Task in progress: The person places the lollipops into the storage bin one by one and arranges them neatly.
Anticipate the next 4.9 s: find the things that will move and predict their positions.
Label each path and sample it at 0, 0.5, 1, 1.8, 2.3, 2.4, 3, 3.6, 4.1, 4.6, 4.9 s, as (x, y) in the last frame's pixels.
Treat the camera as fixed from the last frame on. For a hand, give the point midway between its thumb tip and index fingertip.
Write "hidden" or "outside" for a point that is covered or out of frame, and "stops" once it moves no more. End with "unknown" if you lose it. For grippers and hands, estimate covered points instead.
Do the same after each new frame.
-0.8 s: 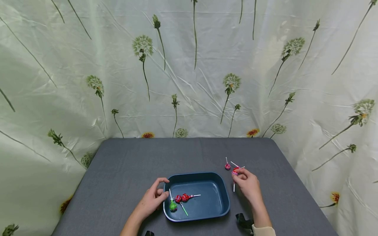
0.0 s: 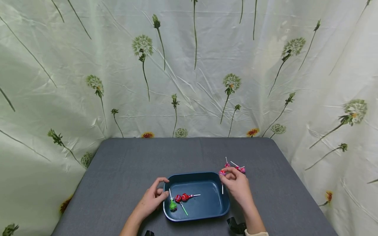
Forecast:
pink lollipop: (222, 174) (214, 177) (204, 181) (193, 188) (191, 191) (191, 191) (191, 194) (190, 194) (187, 192) stops
right hand: (220, 175) (211, 178) (201, 182) (190, 189) (188, 193) (188, 194) (186, 196) (186, 196) (187, 195) (193, 184) (201, 179)

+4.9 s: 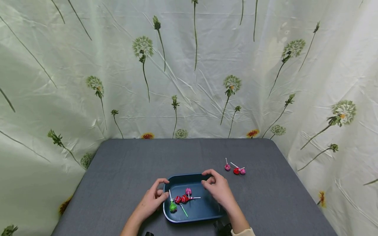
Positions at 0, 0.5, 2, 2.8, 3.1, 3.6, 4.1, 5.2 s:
pink lollipop: (242, 172) (242, 172) (242, 172) (242, 170) (243, 170) (242, 170) (243, 170) (247, 165)
right hand: (201, 180) (215, 174) (244, 173) (243, 172) (242, 172) (242, 172) (243, 172) (247, 167)

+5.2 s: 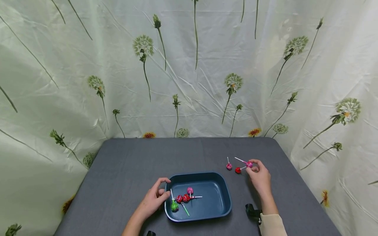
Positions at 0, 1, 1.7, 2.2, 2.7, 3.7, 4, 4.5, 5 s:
pink lollipop: (249, 165) (233, 163) (225, 166) (213, 175) (206, 182) (199, 191) (198, 194) (198, 196) (197, 198)
right hand: (248, 166) (233, 164) (224, 169) (211, 177) (204, 183) (197, 194) (196, 197) (195, 199) (195, 201)

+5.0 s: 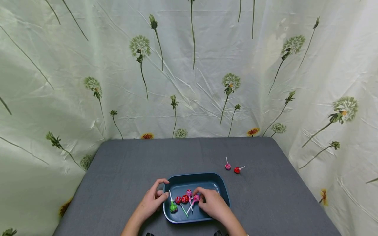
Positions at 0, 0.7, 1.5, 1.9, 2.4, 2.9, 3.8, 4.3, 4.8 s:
right hand: (194, 202) (193, 202) (194, 195) (197, 187) (205, 180) (220, 172) (242, 161) stops

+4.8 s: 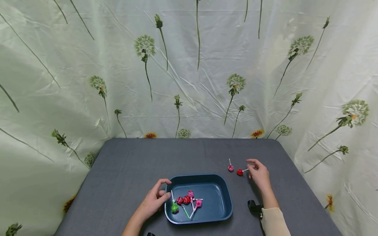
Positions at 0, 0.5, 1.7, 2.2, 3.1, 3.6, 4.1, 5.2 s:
red lollipop: (240, 172) (239, 173) (239, 175) (239, 174) (235, 170) (232, 169) (223, 174) (204, 189)
right hand: (247, 164) (241, 169) (237, 174) (237, 174) (234, 168) (229, 168) (220, 173) (200, 190)

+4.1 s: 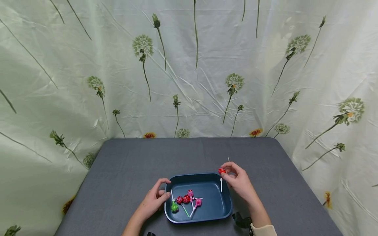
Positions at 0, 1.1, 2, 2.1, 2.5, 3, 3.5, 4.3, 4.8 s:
red lollipop: (222, 172) (203, 188) (201, 194) (201, 195) stops
right hand: (220, 172) (200, 189) (197, 195) (197, 195) (197, 195) (205, 180) (227, 165) (234, 160) (232, 158)

